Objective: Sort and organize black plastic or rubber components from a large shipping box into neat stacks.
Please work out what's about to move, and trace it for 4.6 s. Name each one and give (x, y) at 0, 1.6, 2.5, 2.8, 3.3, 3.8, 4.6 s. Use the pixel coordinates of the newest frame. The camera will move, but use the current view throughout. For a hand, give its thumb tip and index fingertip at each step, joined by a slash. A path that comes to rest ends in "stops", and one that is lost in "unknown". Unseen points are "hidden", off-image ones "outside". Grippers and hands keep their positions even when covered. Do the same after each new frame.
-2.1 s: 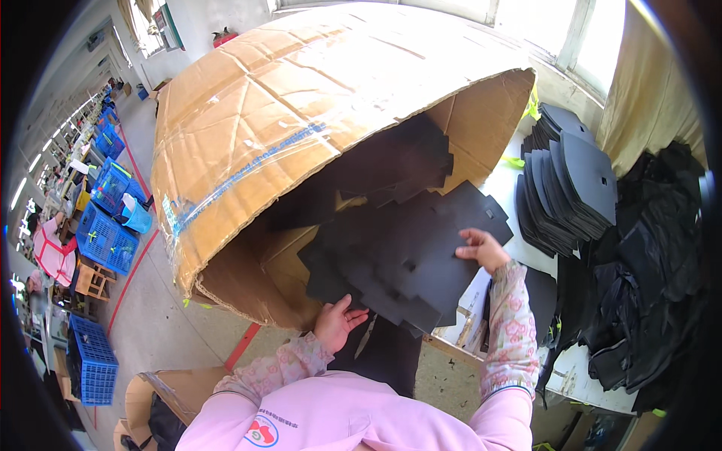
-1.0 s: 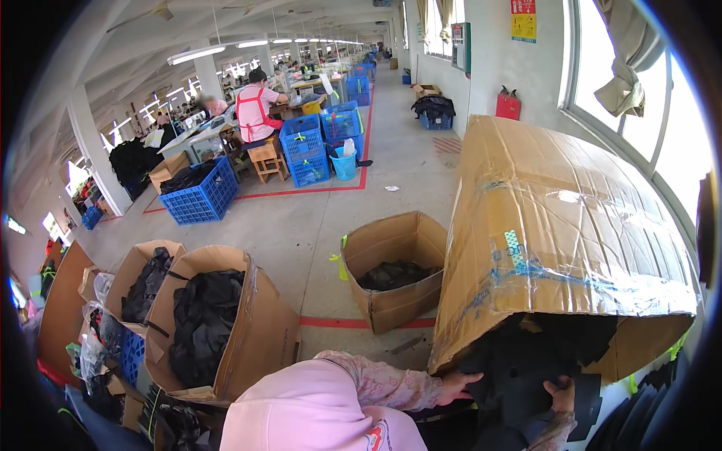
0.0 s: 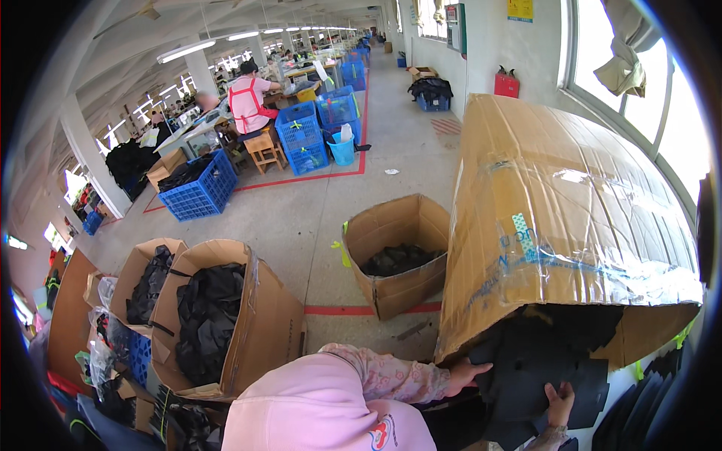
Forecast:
stack of black plastic panels: (526, 372) (514, 369) (515, 373) (529, 383) (542, 387) (536, 396) (525, 370)
left hand: (491, 364)/(489, 363) (473, 372)/(479, 368) (475, 380)/(481, 368) (478, 375)/(481, 372) (482, 372)/(480, 373) (484, 383)/(481, 384) (507, 360)/(507, 345)
right hand: (548, 386)/(563, 380) (529, 394)/(553, 389) (557, 434)/(559, 427) (533, 421)/(536, 414) (552, 438)/(559, 430) (540, 435)/(546, 428) (531, 389)/(547, 391)

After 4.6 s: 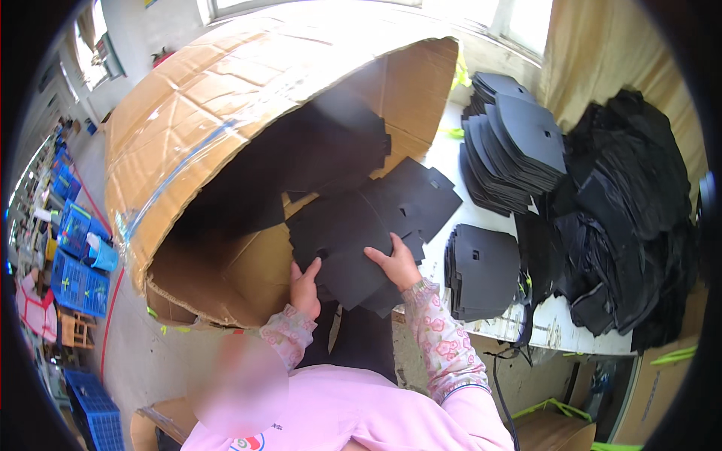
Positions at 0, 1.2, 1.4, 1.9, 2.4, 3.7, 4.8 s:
stack of black plastic panels: (344, 248) (370, 256) (369, 236) (491, 241) (489, 266) stops
stack of black plastic panels: (397, 220) (397, 220) (397, 220) (397, 220) (373, 241) (373, 271) (362, 285)
left hand: (318, 261)/(309, 250) (346, 284)/(310, 224) (346, 258)/(317, 219) (329, 262)/(330, 251) (351, 290)/(355, 298) (339, 306)/(345, 300) (339, 317)/(339, 296)
right hand: (369, 251)/(388, 234) (390, 275)/(424, 212) (386, 263)/(401, 218) (525, 248)/(534, 224) (420, 261)/(409, 233) (429, 286)/(438, 269) (469, 285)/(471, 265)

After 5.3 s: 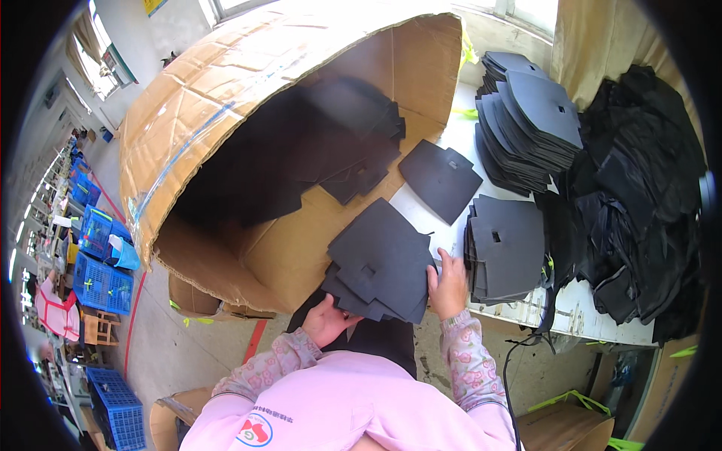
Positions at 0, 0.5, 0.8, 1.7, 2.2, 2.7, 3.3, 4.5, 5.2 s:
stack of black plastic panels: (379, 262) (373, 260) (370, 242) (367, 246) (388, 228) (392, 229) (389, 226) (518, 228) (514, 244)
left hand: (335, 297)/(350, 285) (351, 295)/(355, 280) (351, 284)/(348, 257) (333, 286)/(331, 263) (325, 269)/(335, 252) (344, 278)/(350, 267) (344, 245)/(350, 232) (354, 241)/(355, 232) (357, 261)/(360, 259)
right hand: (433, 267)/(443, 254) (389, 248)/(405, 226) (405, 238)/(422, 207) (406, 247)/(418, 214) (430, 236)/(443, 219) (433, 238)/(431, 218) (416, 246)/(421, 221) (536, 230)/(555, 217) (407, 199)/(426, 175)

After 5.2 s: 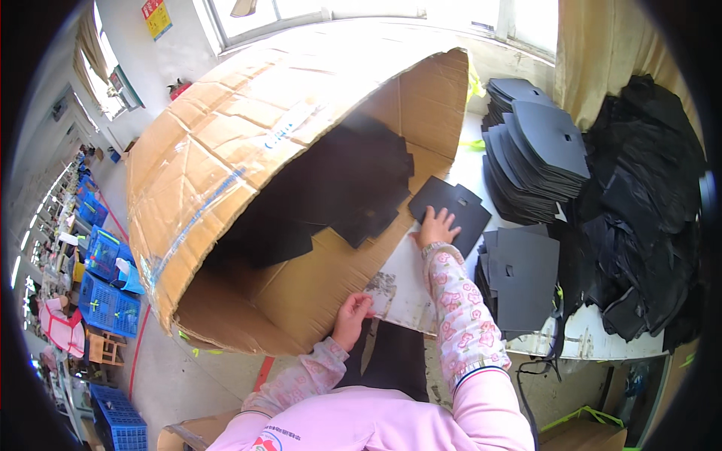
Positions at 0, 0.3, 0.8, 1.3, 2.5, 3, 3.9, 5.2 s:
black plastic panel with square hole: (450, 214) (445, 210) (449, 192) (521, 273) stops
stack of black plastic panels: (363, 214) (363, 214) (363, 214) (363, 214) (342, 208) (370, 257) (371, 252) (368, 267)
left hand: (367, 301)/(370, 299) (365, 309)/(368, 307) (369, 312)/(374, 313) (374, 315)/(380, 318) (347, 322)/(354, 323) (332, 297)/(336, 299) (349, 297)/(349, 298) (328, 307)/(351, 295)
right hand: (415, 236)/(433, 210) (429, 223)/(435, 208) (436, 188)/(438, 184) (562, 305)/(556, 295) (356, 197)/(359, 194) (422, 279)/(424, 271) (453, 278)/(457, 282) (407, 261)/(424, 244)

